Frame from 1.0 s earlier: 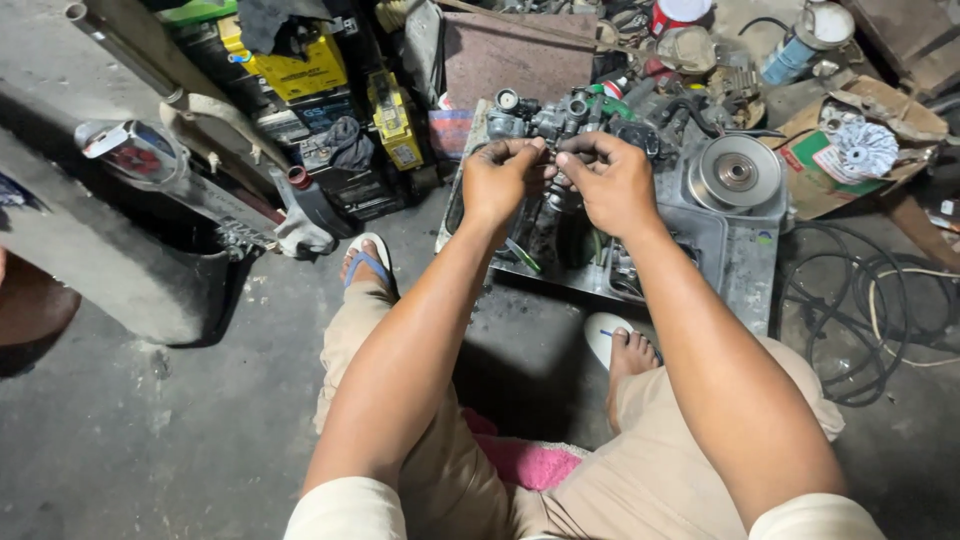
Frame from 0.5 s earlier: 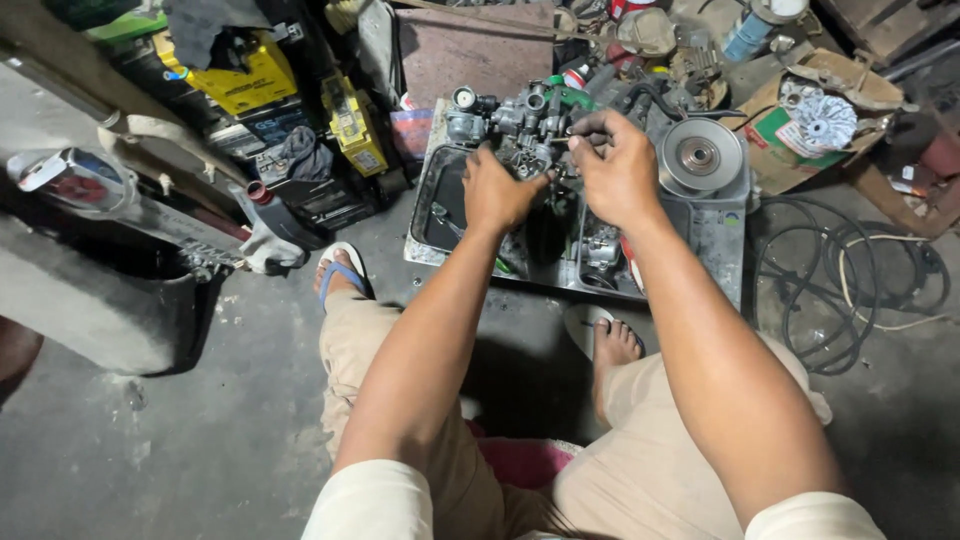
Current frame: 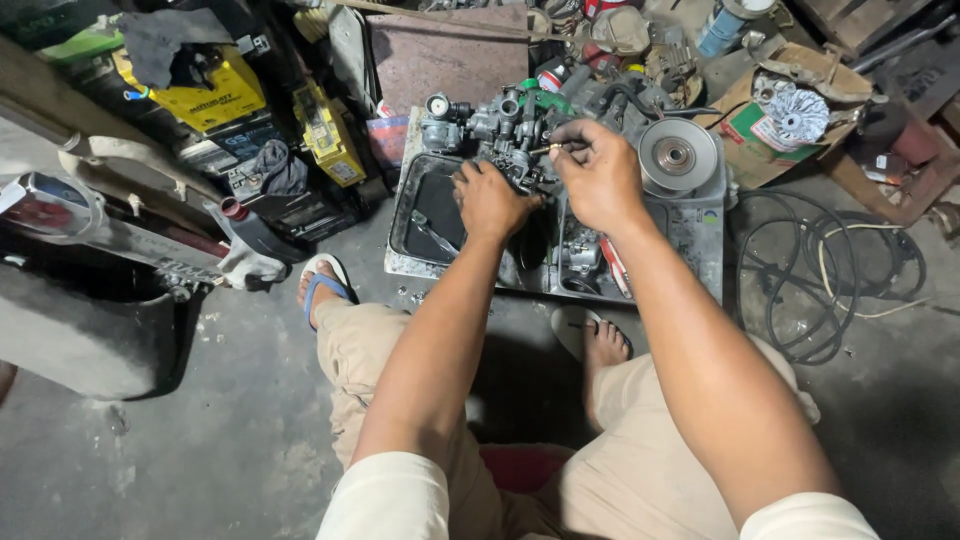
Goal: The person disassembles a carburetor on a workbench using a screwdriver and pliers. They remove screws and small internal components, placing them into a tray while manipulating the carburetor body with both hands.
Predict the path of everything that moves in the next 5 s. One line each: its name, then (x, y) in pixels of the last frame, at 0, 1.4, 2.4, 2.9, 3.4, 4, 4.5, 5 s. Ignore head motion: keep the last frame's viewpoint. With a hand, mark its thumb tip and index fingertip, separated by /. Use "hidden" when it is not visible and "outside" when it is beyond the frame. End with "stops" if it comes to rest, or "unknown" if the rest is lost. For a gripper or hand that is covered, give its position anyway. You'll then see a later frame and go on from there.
grey metal carburetor body: (518, 170) (498, 176) (489, 171) (488, 164) stops
left hand: (541, 202)/(482, 168) (521, 215)/(486, 137) (515, 214)/(477, 129) (507, 207)/(470, 123) (502, 199)/(475, 126) stops
right hand: (557, 156)/(554, 144) (512, 165)/(499, 155) (499, 147)/(529, 177) (507, 152)/(525, 161) (508, 157)/(531, 175) (507, 155)/(532, 177) (502, 146)/(533, 175) (506, 149)/(537, 183)

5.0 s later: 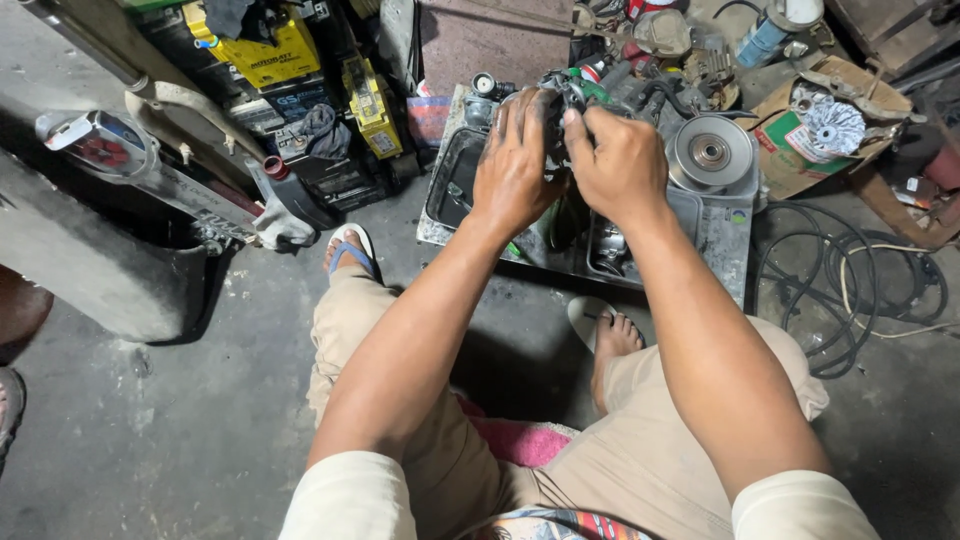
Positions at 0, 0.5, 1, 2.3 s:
left hand: (556, 167)/(545, 92) (564, 150)/(546, 90) (562, 165)/(547, 90) (570, 151)/(523, 94)
right hand: (574, 116)/(600, 153) (573, 131)/(593, 135) (575, 108)/(600, 151) (609, 97)/(608, 137)

